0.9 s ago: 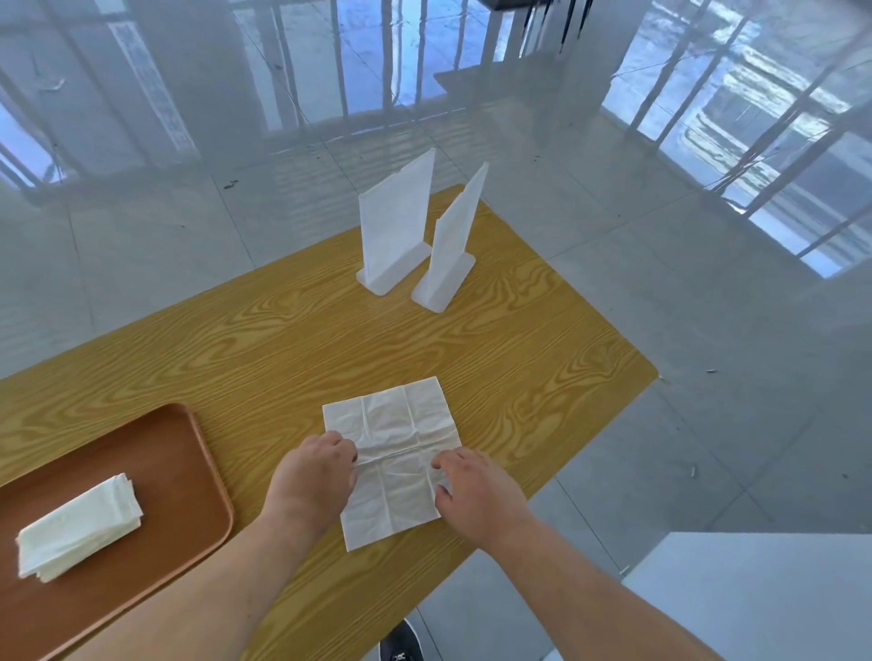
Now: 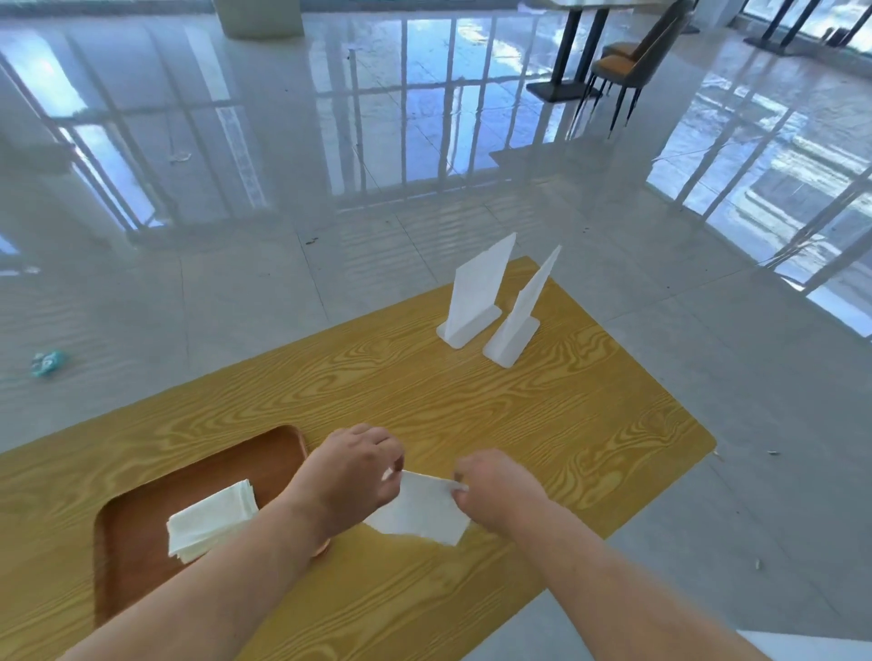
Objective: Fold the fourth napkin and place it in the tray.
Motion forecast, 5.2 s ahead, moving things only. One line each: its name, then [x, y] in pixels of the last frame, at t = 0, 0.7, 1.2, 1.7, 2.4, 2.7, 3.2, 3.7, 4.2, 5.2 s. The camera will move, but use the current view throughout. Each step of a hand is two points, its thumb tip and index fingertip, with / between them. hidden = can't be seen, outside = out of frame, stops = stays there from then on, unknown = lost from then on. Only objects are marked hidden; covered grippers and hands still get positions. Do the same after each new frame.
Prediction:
white paper napkin: [420, 506] [242, 478] [215, 459] [219, 460] [221, 468] [214, 464] [226, 471] [215, 453] [218, 443] [221, 446]
left hand: [402, 464]/[400, 462] [182, 433]/[177, 459] [186, 463]/[192, 434] [205, 470]/[199, 431] [200, 465]/[191, 471] [201, 458]/[195, 460] [205, 451]/[218, 443] [204, 442]/[217, 436] [188, 443]/[216, 432] [172, 455]/[205, 441]
right hand: [456, 485]/[456, 476] [253, 469]/[266, 439] [219, 454]/[253, 377] [225, 462]/[242, 396] [245, 455]/[233, 460] [233, 450]/[234, 453] [229, 416]/[224, 421] [223, 429]/[218, 432] [252, 429]/[228, 435] [264, 427]/[230, 430]

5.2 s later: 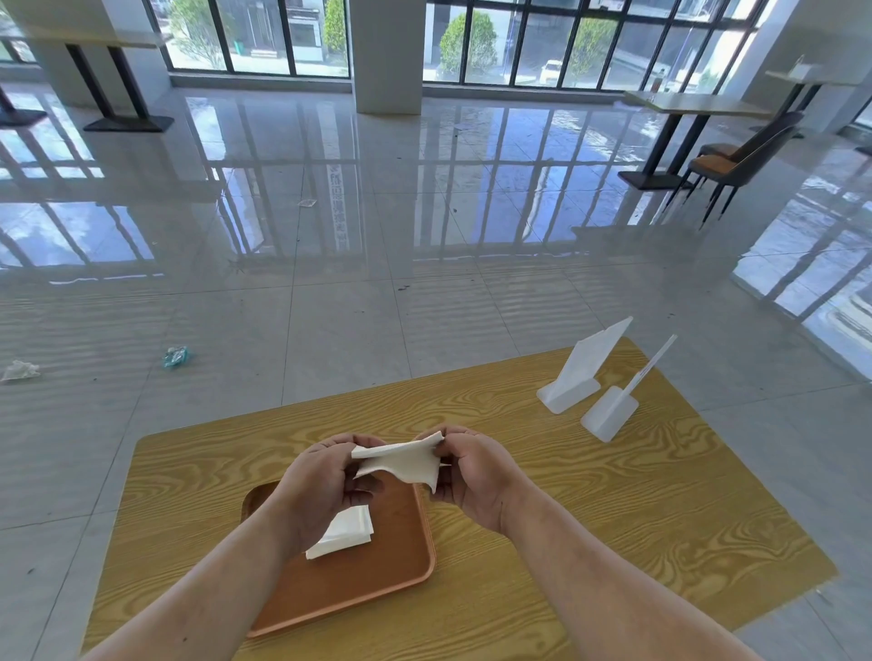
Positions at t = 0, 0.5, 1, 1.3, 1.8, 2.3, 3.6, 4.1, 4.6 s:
white paper napkin: [399, 461] [403, 469] [399, 465] [397, 459] [370, 461] [338, 478] [334, 515] stops
left hand: [356, 460]/[386, 454] [391, 447]/[393, 455] [388, 468]/[381, 433] [381, 460]/[374, 437] [345, 465]/[343, 469] [310, 482]/[310, 494] [307, 520]/[304, 532] [308, 523]/[301, 537] [305, 523]/[293, 539]
right hand: [435, 452]/[414, 449] [420, 463]/[412, 446] [422, 473]/[420, 447] [421, 460]/[422, 460] [400, 464]/[397, 462] [369, 476]/[373, 483] [363, 513]/[365, 518] [362, 514]/[363, 521] [359, 510]/[374, 520]

